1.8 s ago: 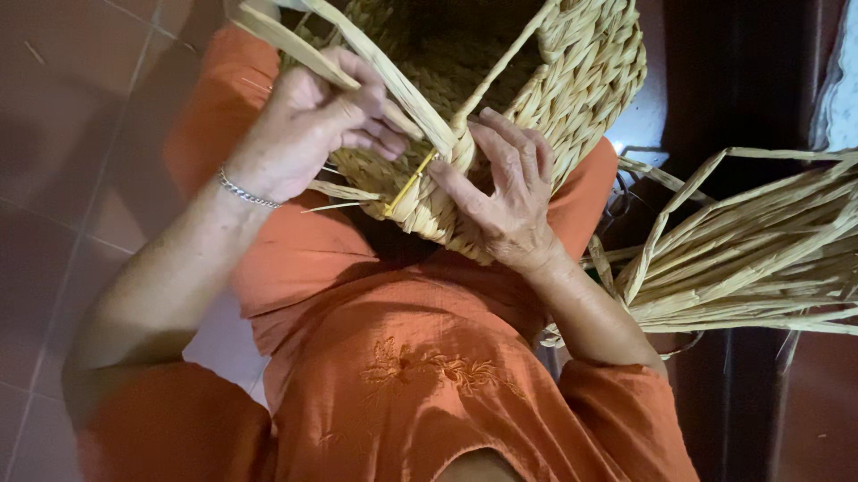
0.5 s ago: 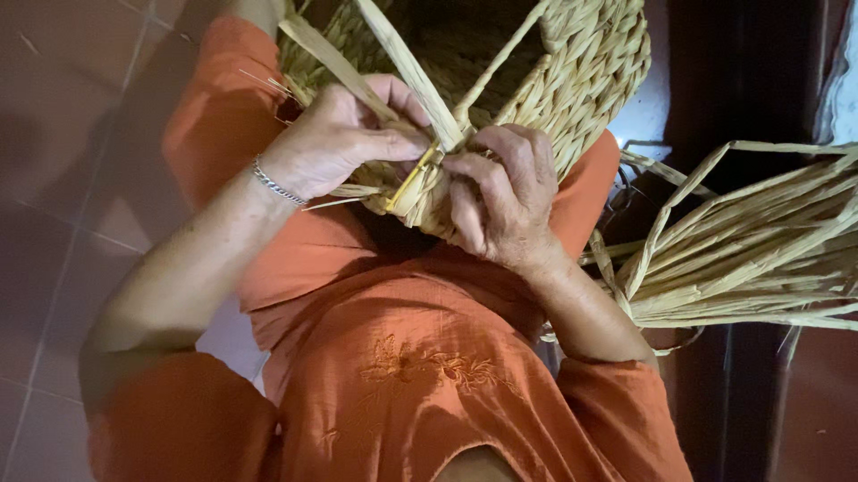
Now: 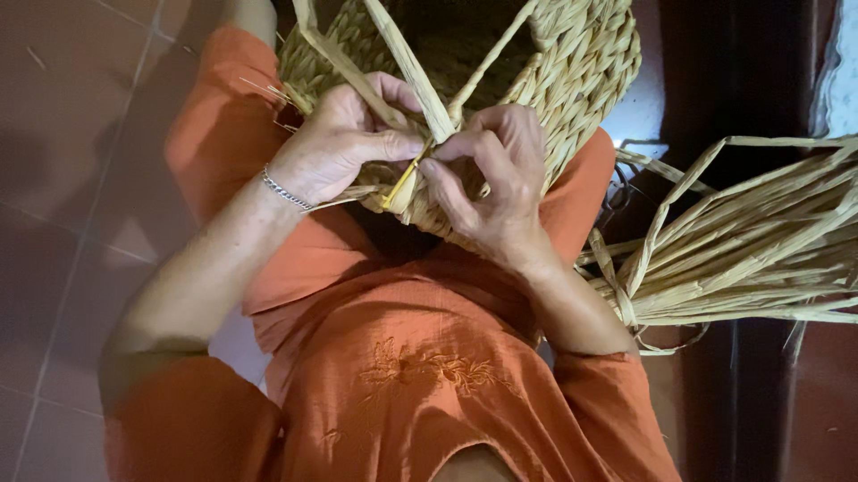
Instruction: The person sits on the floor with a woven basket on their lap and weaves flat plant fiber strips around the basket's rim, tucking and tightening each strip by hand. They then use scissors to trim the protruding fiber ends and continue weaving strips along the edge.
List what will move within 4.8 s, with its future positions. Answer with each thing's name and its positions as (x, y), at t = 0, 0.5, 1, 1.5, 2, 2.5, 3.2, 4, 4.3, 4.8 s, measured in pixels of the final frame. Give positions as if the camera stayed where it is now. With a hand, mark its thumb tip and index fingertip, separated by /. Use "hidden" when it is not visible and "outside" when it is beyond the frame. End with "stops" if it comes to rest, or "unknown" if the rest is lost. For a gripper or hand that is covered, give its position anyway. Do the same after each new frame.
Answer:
flat plant fiber strip: (405, 60) (449, 154) (531, 237) (496, 240) (482, 268) (495, 275) (457, 273) (257, 100) (237, 94) (255, 90)
left hand: (417, 141)/(416, 111) (387, 126)/(393, 109) (392, 136)/(400, 96) (395, 131)/(386, 115) (421, 173)/(409, 122) (413, 169)/(409, 126) (408, 158)/(407, 117) (353, 119)/(360, 111) (348, 111)/(362, 104) (370, 135)/(380, 122)
right hand: (427, 165)/(452, 154) (570, 206)/(569, 216) (700, 342)/(694, 336) (538, 171)/(507, 175) (450, 207)/(475, 230) (488, 261)/(508, 283) (458, 291)/(474, 306) (420, 150)/(463, 116) (423, 155)/(463, 118) (415, 171)/(423, 155)

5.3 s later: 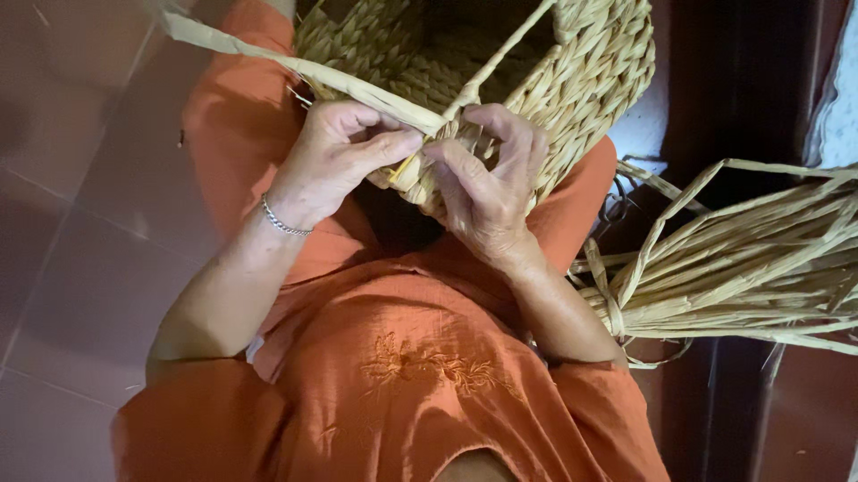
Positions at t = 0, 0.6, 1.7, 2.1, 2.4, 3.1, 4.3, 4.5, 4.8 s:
woven basket: (476, 83) (477, 82) (482, 91) (478, 64) (476, 55) (491, 55) (480, 76) (480, 82) (482, 85)
flat plant fiber strip: (295, 64) (294, 64) (292, 61) (237, 24) (320, 12) (369, 24) (333, 24) (346, 37) (355, 53)
left hand: (411, 137)/(423, 134) (410, 133)/(420, 124) (188, 23)/outside outside (372, 91)/(374, 71) (389, 106)/(386, 99) outside (286, 25)/outside (307, 27)/(310, 22)
right hand: (435, 159)/(431, 148) (442, 169)/(425, 150) (450, 170)/(452, 145) (405, 112)/(416, 93) (415, 94)/(422, 91) (418, 115)/(428, 106) (473, 137)/(464, 130) (461, 155)/(446, 142) (451, 156)/(435, 139)

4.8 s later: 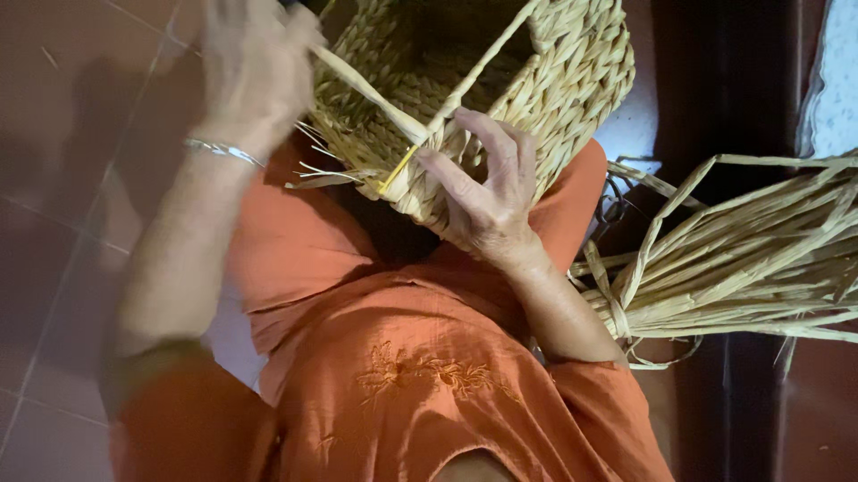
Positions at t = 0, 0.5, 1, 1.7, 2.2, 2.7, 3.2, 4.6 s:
flat plant fiber strip: (346, 74) (302, 65) (288, 71) (326, 79) (351, 66) (335, 76) (332, 80) (522, 280)
left hand: (299, 52)/(301, 47) (223, 13)/(260, 42) (368, 123)/(368, 105) (385, 162)/(385, 141) (404, 158)/(399, 143) (398, 162)/(405, 139) (399, 159)/(417, 134) (401, 172)/(402, 121)
right hand: (442, 166)/(423, 150) (433, 172)/(412, 164) (435, 171)/(428, 153) (406, 193)/(409, 171) (424, 181)/(420, 169) (420, 179)/(431, 157) (418, 169)/(423, 168) (638, 302)/(610, 304)

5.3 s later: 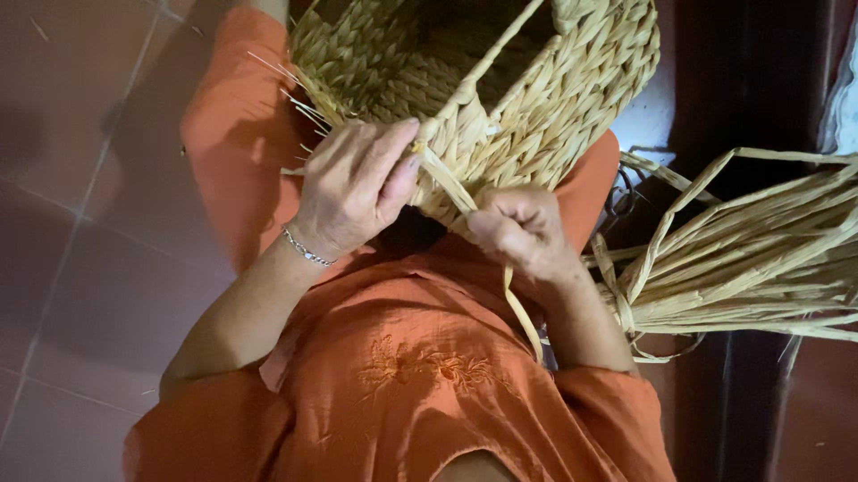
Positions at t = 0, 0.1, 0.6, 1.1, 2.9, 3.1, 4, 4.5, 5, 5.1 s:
woven basket: (477, 87) (476, 88) (478, 87) (479, 79) (480, 71) (477, 68) stops
flat plant fiber strip: (496, 248) (481, 255) (440, 238) (437, 261) (331, 57) (328, 57) (353, 55) (348, 60) (351, 68) (357, 63)
left hand: (415, 154)/(409, 115) (416, 156)/(411, 118) (416, 142)/(415, 130) (413, 166)/(427, 134) outside outside/(270, 43) (410, 134)/(418, 113) (406, 135)/(422, 105) (406, 131)/(415, 113) (400, 119)/(412, 109)
right hand: (471, 215)/(500, 246) (465, 227)/(495, 256) (434, 238)/(475, 263) (441, 264)/(448, 266) (441, 179)/(426, 144) (440, 177)/(425, 143) (459, 176)/(432, 148) (436, 153)/(440, 139) (437, 150)/(446, 148) (446, 152)/(452, 152)

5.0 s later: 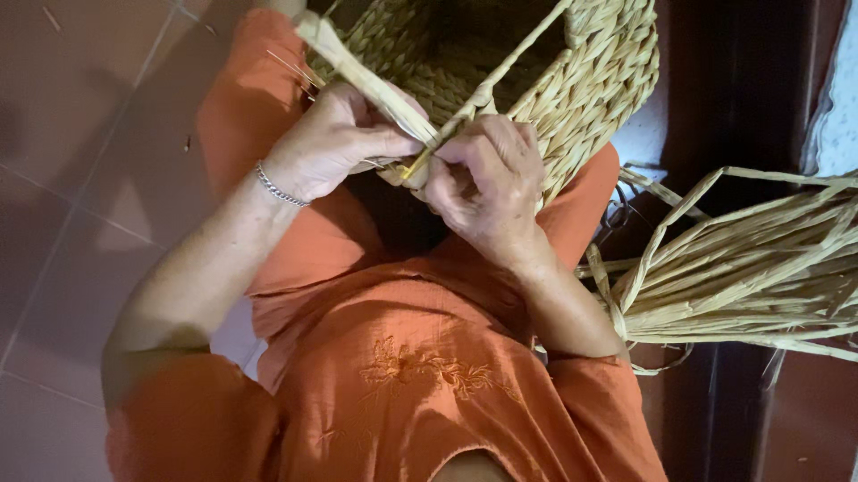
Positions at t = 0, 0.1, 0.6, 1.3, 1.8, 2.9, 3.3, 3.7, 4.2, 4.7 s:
woven basket: (483, 80) (482, 80) (485, 98) (487, 94) stops
flat plant fiber strip: (362, 78) (368, 73) (489, 233) (498, 306) (441, 296) (327, 92) (328, 79) (330, 86) (341, 81) (344, 91)
left hand: (412, 141)/(421, 124) (406, 129)/(418, 119) (405, 136)/(410, 123) (416, 178)/(412, 143) (416, 172)/(410, 149) (344, 96)/(354, 78) (302, 38)/outside (242, 67)/(238, 10) (351, 77)/(370, 93) (401, 149)/(404, 125)
right hand: (442, 159)/(451, 158) (450, 162)/(456, 162) (603, 302)/(570, 314) (463, 207)/(455, 221) (432, 244)/(449, 258) (433, 188)/(428, 161) (417, 189)/(423, 163) (419, 187)/(429, 161) stops

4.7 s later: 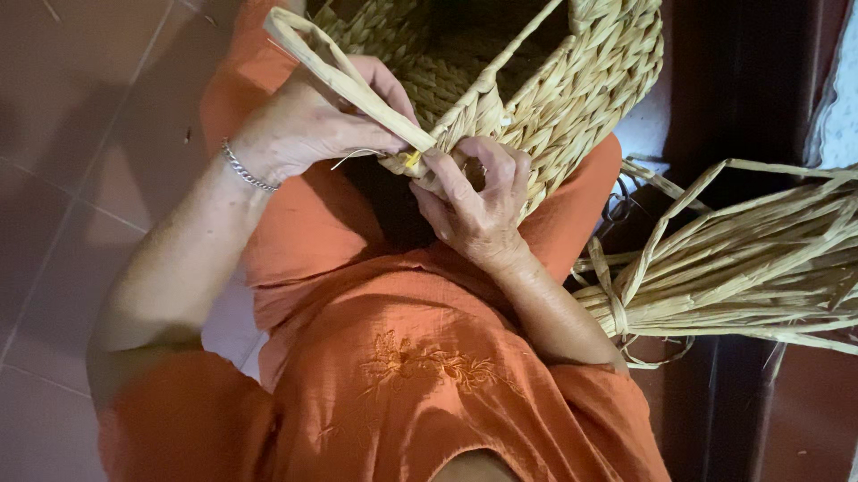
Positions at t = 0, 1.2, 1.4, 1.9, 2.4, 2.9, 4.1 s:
flat plant fiber strip: (342, 80) (347, 91) (378, 113) (491, 193) (510, 240) (455, 254) (282, 159)
left hand: (401, 140)/(403, 116) (405, 136)/(410, 111) (383, 112)/(388, 104) (404, 141)/(410, 121) (422, 178)/(411, 123) (429, 177)/(424, 140) (383, 124)/(391, 121)
right hand: (420, 183)/(432, 152) (442, 154)/(448, 155) (466, 179)/(471, 182) (586, 255)/(583, 260) (511, 182)/(493, 210) (448, 240)/(478, 266) (441, 204)/(482, 158)

